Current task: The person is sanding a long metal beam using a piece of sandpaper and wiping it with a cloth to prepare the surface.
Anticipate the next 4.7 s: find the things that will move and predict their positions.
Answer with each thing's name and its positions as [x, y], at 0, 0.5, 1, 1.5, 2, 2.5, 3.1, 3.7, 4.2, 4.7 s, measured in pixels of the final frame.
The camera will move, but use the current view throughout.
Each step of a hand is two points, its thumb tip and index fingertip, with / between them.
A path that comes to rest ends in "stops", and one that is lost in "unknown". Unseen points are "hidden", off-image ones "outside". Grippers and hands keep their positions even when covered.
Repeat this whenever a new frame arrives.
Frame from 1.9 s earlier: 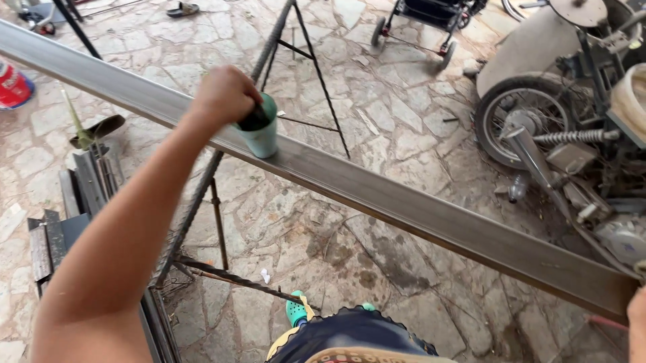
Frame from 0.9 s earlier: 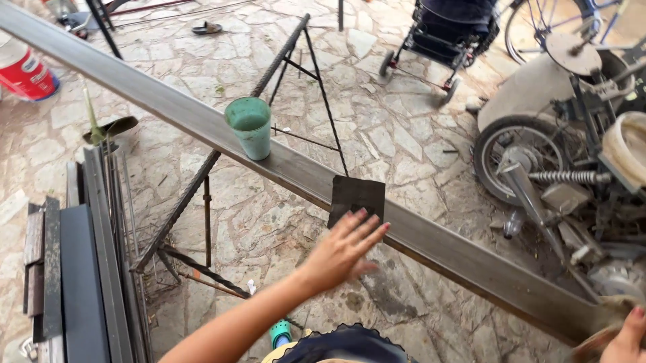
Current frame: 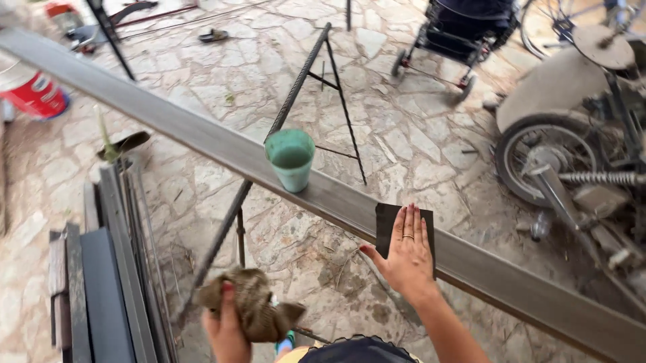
dark sandpaper sheet: [405, 238] [384, 234] [371, 213] [340, 195] [345, 224] [419, 235] [373, 239] [395, 222] [385, 245] [450, 254]
olive-brown cloth: [252, 305] [224, 104] [230, 117] stops
left hand: [227, 285]/[224, 281] [230, 100]/[214, 86] [259, 117]/[248, 105] [258, 119]/[248, 107] [256, 114]/[245, 106] [257, 115]/[244, 108] [256, 115]/[243, 106] [255, 114]/[240, 109] stops
right hand: [361, 245]/[404, 207] [332, 244]/[383, 212] [310, 227]/[368, 192] [288, 214]/[345, 175] [298, 229]/[357, 199] [357, 228]/[417, 211] [324, 247]/[379, 207] [342, 227]/[403, 201] [333, 257]/[390, 214] [384, 241]/[448, 230]

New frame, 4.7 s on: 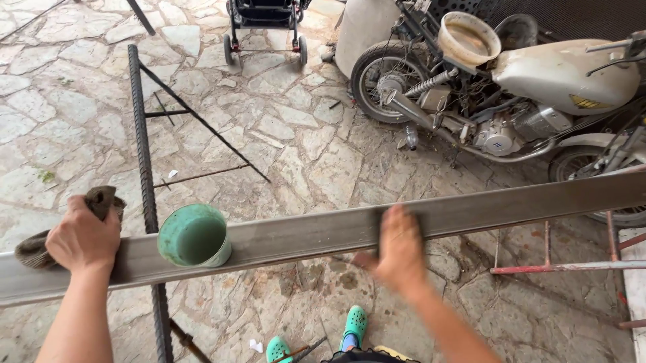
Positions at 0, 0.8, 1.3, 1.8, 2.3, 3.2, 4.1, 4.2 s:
dark sandpaper sheet: [400, 232] [340, 256] [366, 245] [374, 239] [286, 260] [368, 245] [389, 212] [360, 237]
olive-brown cloth: [68, 230] [70, 232] [70, 232] [73, 230] [75, 233] [73, 232] [73, 246] [75, 246]
left hand: [109, 202]/[84, 213] [114, 203]/[85, 211] [113, 201]/[87, 211] [120, 202]/[92, 212] [120, 206]/[96, 209] [117, 201]/[91, 210] [130, 242]/[116, 218] [128, 240]/[110, 217]
right hand: [342, 256]/[384, 210] [296, 290]/[328, 226] [315, 276]/[355, 222] [314, 260]/[354, 214] [252, 309]/[273, 227] [315, 277]/[351, 219] [342, 242]/[377, 190] [319, 270]/[352, 205]

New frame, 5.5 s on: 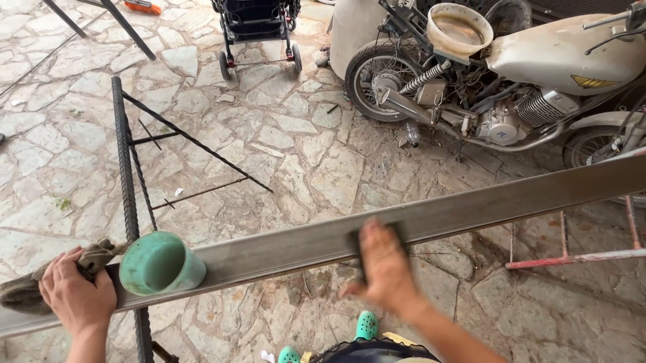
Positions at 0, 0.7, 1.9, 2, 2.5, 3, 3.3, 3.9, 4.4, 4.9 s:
dark sandpaper sheet: [380, 250] [357, 256] [343, 258] [380, 237] [373, 218] [314, 246] [310, 234] [283, 276] [274, 249] [238, 270]
olive-brown cloth: [55, 278] [66, 272] [68, 270] [73, 269] [69, 274] [56, 277] stops
right hand: [335, 288]/[363, 225] [320, 287]/[347, 223] [309, 294]/[332, 227] [332, 270]/[363, 213] [323, 248]/[358, 196] [279, 287]/[305, 220] [265, 274]/[298, 214] [251, 338]/[262, 253] [238, 315]/[253, 235] [206, 327]/[220, 245]

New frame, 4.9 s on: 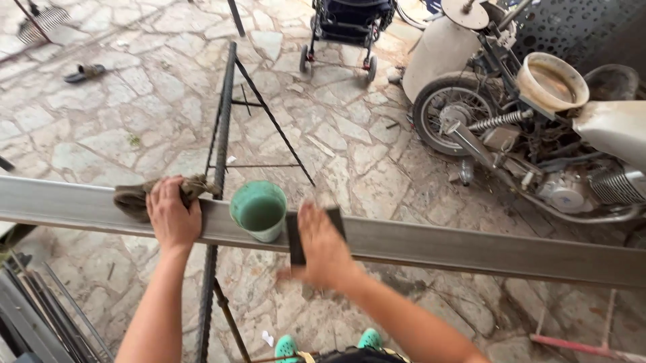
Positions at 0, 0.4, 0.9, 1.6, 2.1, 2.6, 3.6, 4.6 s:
dark sandpaper sheet: [316, 235] [321, 240] [354, 252] [343, 237] [358, 249] [374, 230] [333, 238] [379, 247]
right hand: [278, 275]/[305, 208] [283, 278]/[313, 211] [309, 291]/[339, 225] [307, 259]/[339, 206] [328, 280]/[344, 220] [331, 248]/[362, 198] [296, 264]/[325, 208] [332, 252]/[375, 208]

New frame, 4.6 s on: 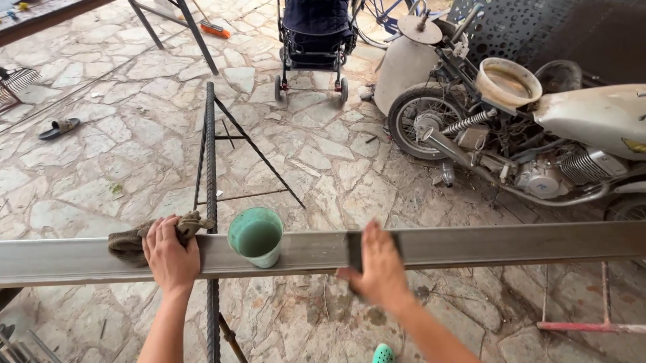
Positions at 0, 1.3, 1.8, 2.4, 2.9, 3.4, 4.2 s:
dark sandpaper sheet: [374, 258] [402, 254] [417, 239] [385, 246] [405, 262] [421, 253] [411, 257]
right hand: [331, 270]/[366, 222] [363, 279]/[389, 227] [375, 252]/[404, 214] [349, 263]/[382, 215] [370, 280]/[396, 232] [379, 268]/[409, 223] [368, 275]/[400, 229]

